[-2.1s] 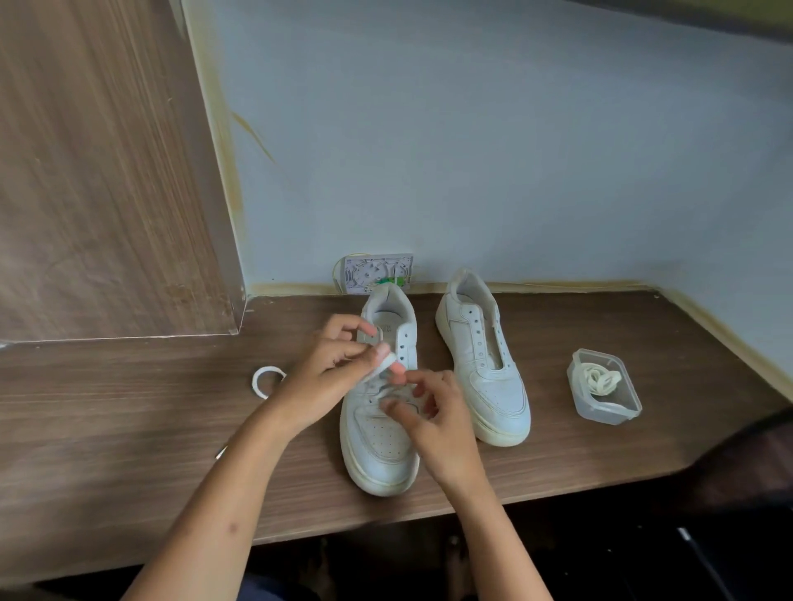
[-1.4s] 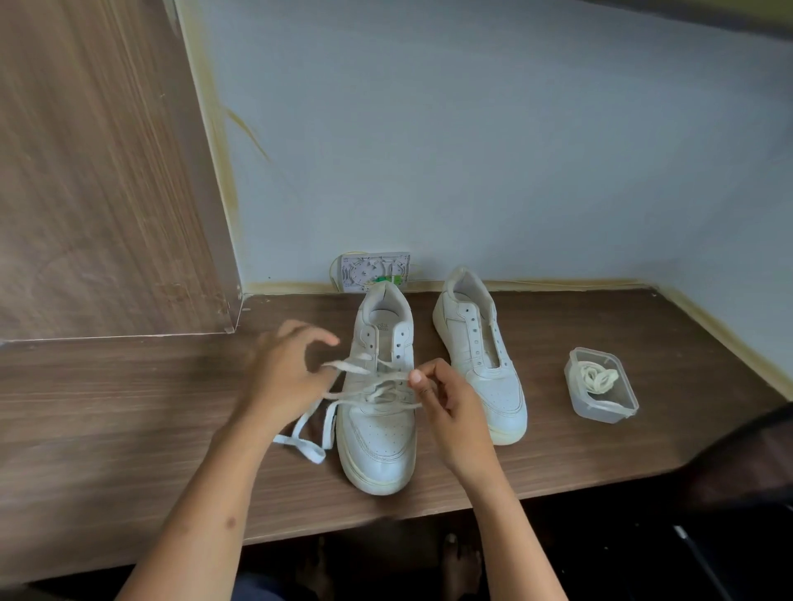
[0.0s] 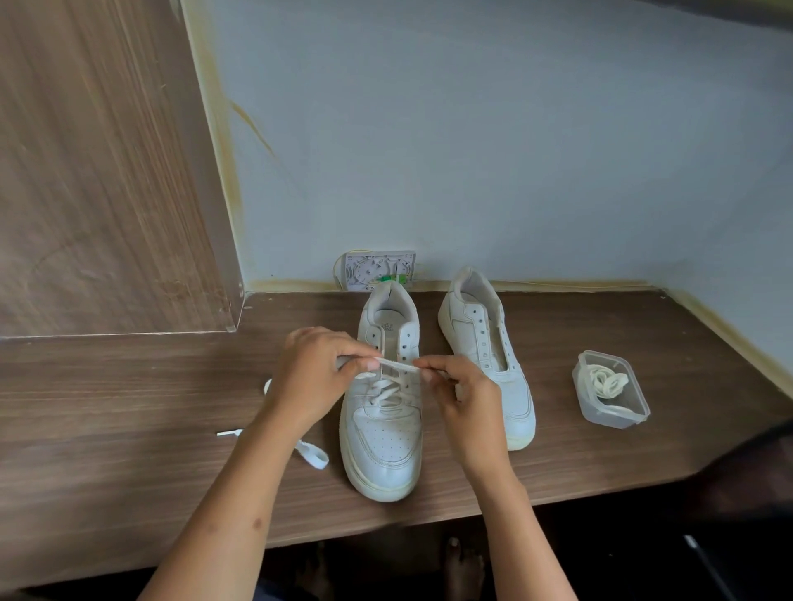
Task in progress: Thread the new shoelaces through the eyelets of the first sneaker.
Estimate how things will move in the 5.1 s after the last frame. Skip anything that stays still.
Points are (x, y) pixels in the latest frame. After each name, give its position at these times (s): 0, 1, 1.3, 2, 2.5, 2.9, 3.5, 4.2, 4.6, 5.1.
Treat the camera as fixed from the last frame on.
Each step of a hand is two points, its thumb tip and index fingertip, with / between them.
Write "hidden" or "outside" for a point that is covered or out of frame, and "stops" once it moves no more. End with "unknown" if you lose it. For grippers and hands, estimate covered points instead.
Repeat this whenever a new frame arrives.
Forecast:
left hand: (380, 360)/(384, 352) (385, 345)/(386, 330) (387, 355)/(391, 352) (401, 361)/(401, 354) (395, 350)/(401, 343) (359, 346)/(390, 323) (364, 352)/(389, 325) (374, 357)/(390, 326) (374, 360)/(391, 325) (362, 350)/(389, 323)
right hand: (425, 372)/(414, 360) (399, 352)/(416, 344) (396, 352)/(415, 343) (416, 361)/(412, 348) (419, 355)/(415, 354) (480, 351)/(485, 340) (472, 356)/(468, 363) (498, 356)/(492, 356) (410, 362)/(405, 357) (456, 350)/(461, 343)

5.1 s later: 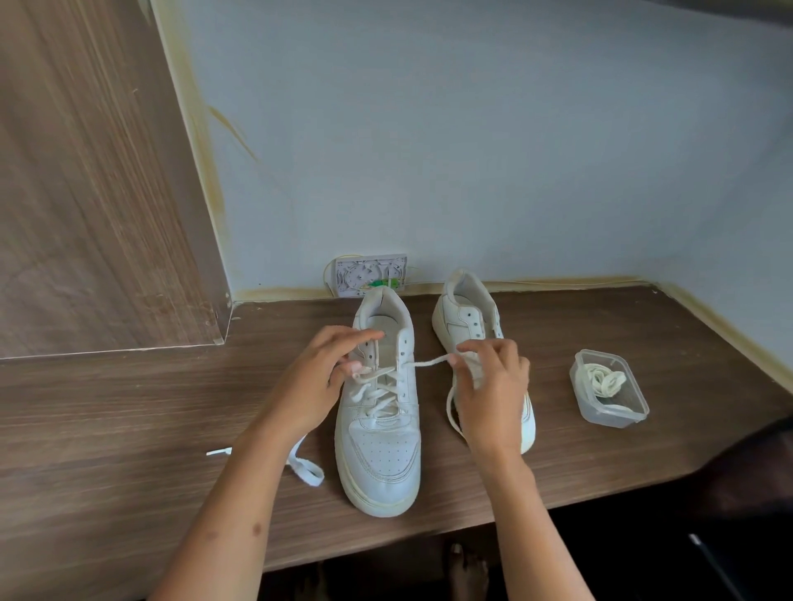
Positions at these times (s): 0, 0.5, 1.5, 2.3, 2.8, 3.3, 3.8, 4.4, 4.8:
white shoelace: (385, 375) (384, 375) (380, 380) (384, 393) (386, 381) (392, 392) (384, 382) (394, 383) (395, 383)
left hand: (355, 360)/(382, 331) (356, 369)/(372, 339) (358, 378)/(359, 390) (348, 335)/(357, 342) (358, 347)/(340, 316) (393, 388)/(402, 379) (309, 385)/(319, 382) (396, 362)/(402, 349) (381, 358)/(383, 355)
right hand: (452, 356)/(456, 348) (457, 360)/(450, 363) (447, 364)/(452, 351) (397, 386)/(381, 412) (432, 383)/(426, 394) (406, 392)/(404, 392) (459, 373)/(428, 369) (414, 352)/(418, 332) (424, 353)/(420, 343)

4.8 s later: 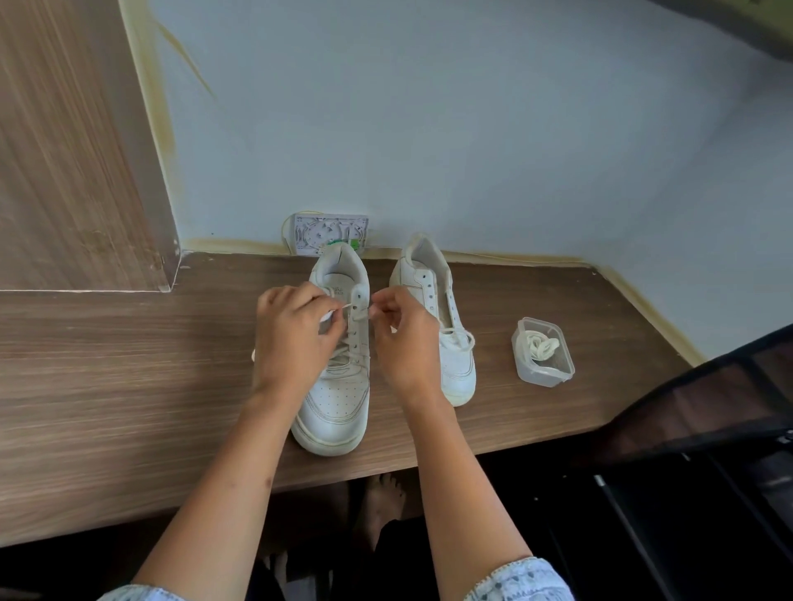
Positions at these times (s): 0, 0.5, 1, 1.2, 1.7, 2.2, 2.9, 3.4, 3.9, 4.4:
white shoelace: (348, 335) (343, 334) (342, 344) (338, 342) (345, 334) (362, 311) (361, 309) (357, 313) (344, 323) (355, 319)
left hand: (336, 310)/(337, 307) (331, 313)/(326, 314) (337, 322)/(337, 313) (339, 314)/(340, 304) (351, 313)/(352, 304) (360, 346)/(347, 279) (358, 350)/(342, 278) (359, 351)/(343, 279) (356, 348)/(338, 274) (352, 344)/(340, 277)
right hand: (378, 306)/(375, 297) (348, 308)/(363, 299) (349, 308)/(369, 289) (353, 304)/(365, 295) (368, 309)/(363, 310) (464, 303)/(461, 299) (454, 297)/(451, 294) (413, 303)/(403, 302) (367, 315)/(365, 311) (386, 339)/(382, 330)

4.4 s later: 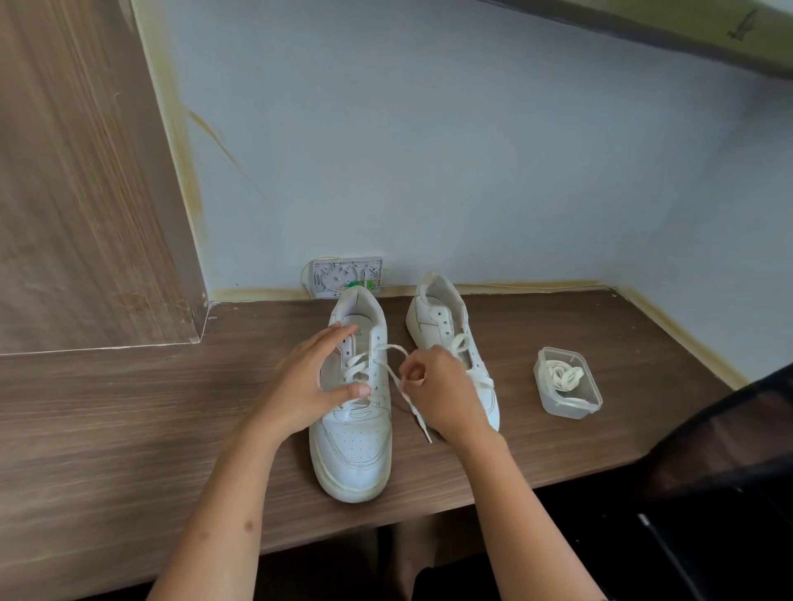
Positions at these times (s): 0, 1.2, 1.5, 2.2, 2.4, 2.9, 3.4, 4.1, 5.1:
white sneaker: (353, 404) (353, 404) (353, 404) (353, 404) (353, 404) (353, 403) (350, 402) (349, 403) (344, 377)
white shoelace: (374, 361) (370, 354) (362, 354) (347, 363) (351, 369) (362, 369) (356, 368) (353, 372) (356, 357)
left hand: (372, 387)/(358, 322) (332, 337)/(349, 321) (350, 349)/(364, 339) (343, 358)/(348, 332) (344, 350)/(346, 330) (335, 369)/(358, 333) (342, 369)/(350, 344) (341, 359)/(343, 350) (333, 348)/(327, 357)
right hand: (405, 379)/(401, 370) (428, 335)/(427, 318) (384, 350)/(372, 351) (356, 366)/(343, 340) (351, 367)/(345, 352) (381, 348)/(373, 343) (367, 348)/(361, 341) (361, 382)/(362, 359) (345, 418)/(381, 358)

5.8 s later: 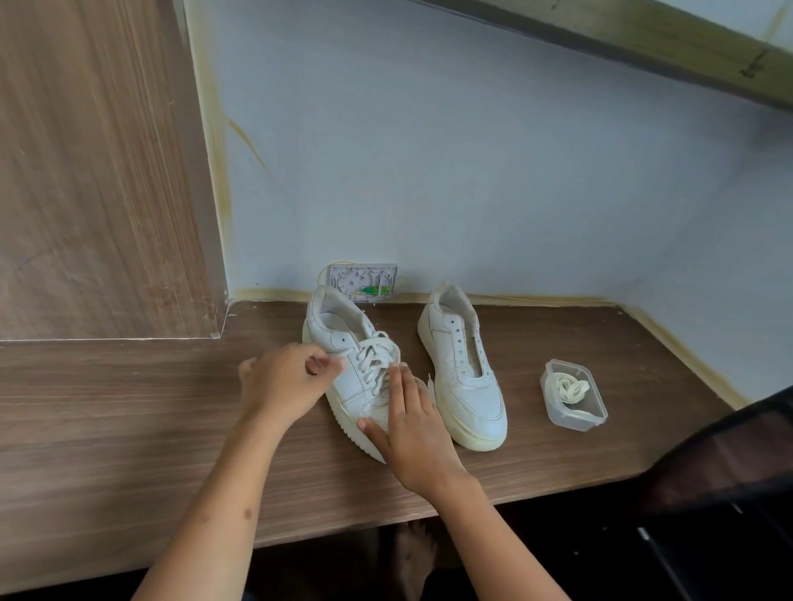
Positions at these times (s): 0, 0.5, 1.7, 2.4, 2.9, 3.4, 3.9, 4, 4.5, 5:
white sneaker: (359, 377) (357, 377) (354, 377) (352, 395) (349, 402) stops
white shoelace: (370, 358) (365, 356) (365, 354) (360, 365) (353, 373) (354, 373) (375, 366) (383, 360) (360, 353) (356, 369)
left hand: (344, 352)/(330, 362) (273, 374)/(266, 400) (302, 341)/(294, 336) (298, 336)/(298, 338) (335, 354)/(330, 351) (322, 346)/(323, 349) (377, 340)/(395, 357) (390, 358)/(398, 371) (298, 337)/(312, 350) (359, 362)/(359, 337)
right hand: (361, 415)/(394, 360) (360, 416)/(394, 360) (356, 412)/(390, 358) (331, 427)/(373, 383) (371, 364)/(374, 346) (393, 375)/(395, 386) (384, 333)/(375, 320) (400, 326)/(391, 313) (452, 338)/(449, 335) (349, 369)/(341, 345)

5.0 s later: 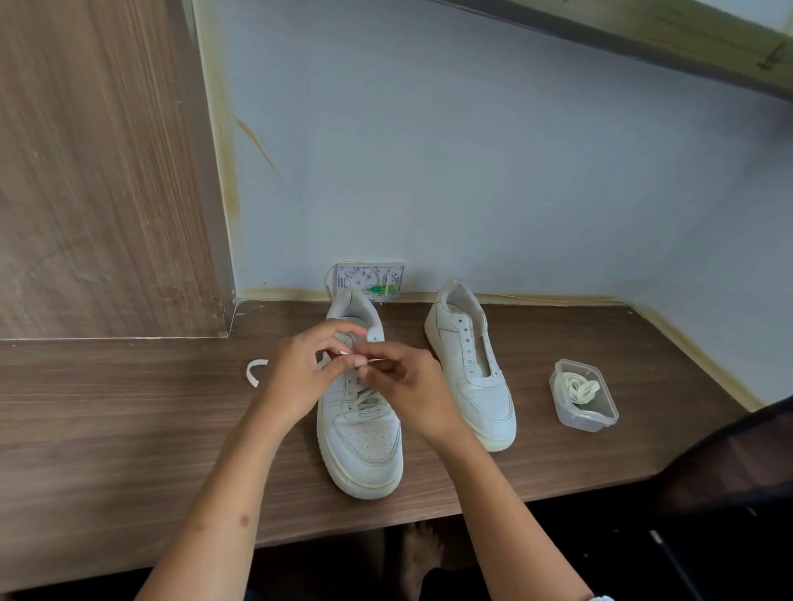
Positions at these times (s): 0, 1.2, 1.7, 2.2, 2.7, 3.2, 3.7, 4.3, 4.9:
white sneaker: (359, 404) (355, 400) (355, 399) (355, 399) (353, 402) (354, 403) (350, 406) (348, 404) (350, 375)
white shoelace: (364, 368) (356, 372) (357, 371) (355, 370) (352, 367) (355, 368) (352, 369) (364, 368) (343, 348)
left hand: (368, 360)/(367, 336) (342, 357)/(353, 334) (340, 357)/(353, 332) (345, 358)/(350, 334) (343, 361)/(340, 344) (346, 341)/(334, 343) (336, 341)/(340, 354) (343, 345)/(343, 348) (277, 353)/(270, 363)
right hand: (357, 367)/(349, 344) (356, 339)/(351, 339) (349, 334)/(349, 341) (357, 336)/(356, 335) (350, 336)/(348, 336) (363, 338)/(357, 336) (358, 338)/(355, 339) (340, 375)/(383, 340) (367, 397)/(394, 356)

